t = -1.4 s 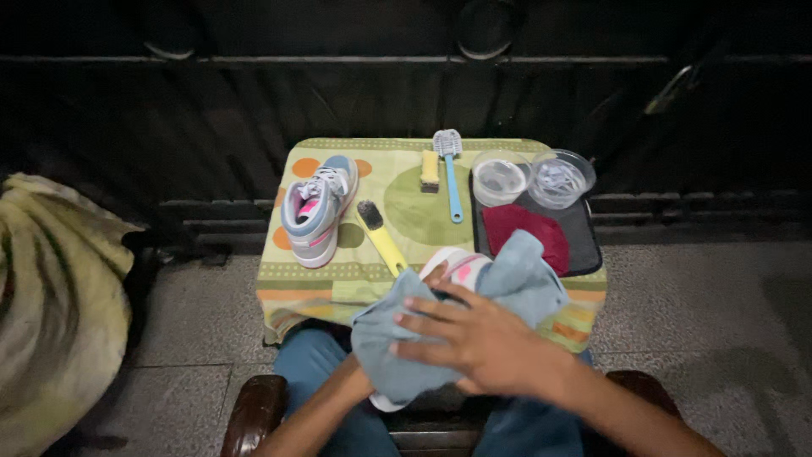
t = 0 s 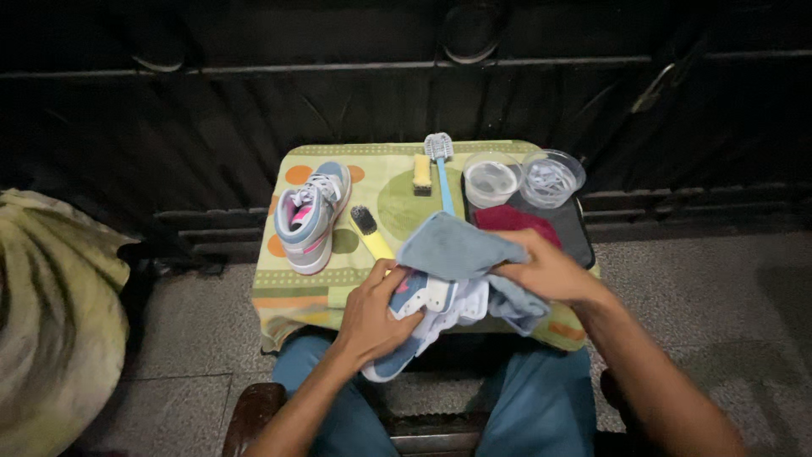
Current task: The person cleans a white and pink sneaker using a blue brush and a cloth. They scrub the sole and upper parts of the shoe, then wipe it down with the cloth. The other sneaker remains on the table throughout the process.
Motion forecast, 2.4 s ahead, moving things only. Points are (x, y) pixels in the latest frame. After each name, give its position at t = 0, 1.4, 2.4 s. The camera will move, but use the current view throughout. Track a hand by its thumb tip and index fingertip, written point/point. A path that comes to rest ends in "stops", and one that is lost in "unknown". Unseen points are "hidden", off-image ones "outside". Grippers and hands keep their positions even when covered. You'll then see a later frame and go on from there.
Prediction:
white, pink and blue sneaker: (419, 311) (419, 286) (353, 264)
grey-blue cloth: (467, 258) (485, 257) (444, 292)
left hand: (420, 313)/(416, 273) (401, 275)/(405, 251) (343, 286)/(340, 261)
right hand: (490, 273)/(464, 245) (477, 249)/(493, 253) (396, 365)/(409, 307)

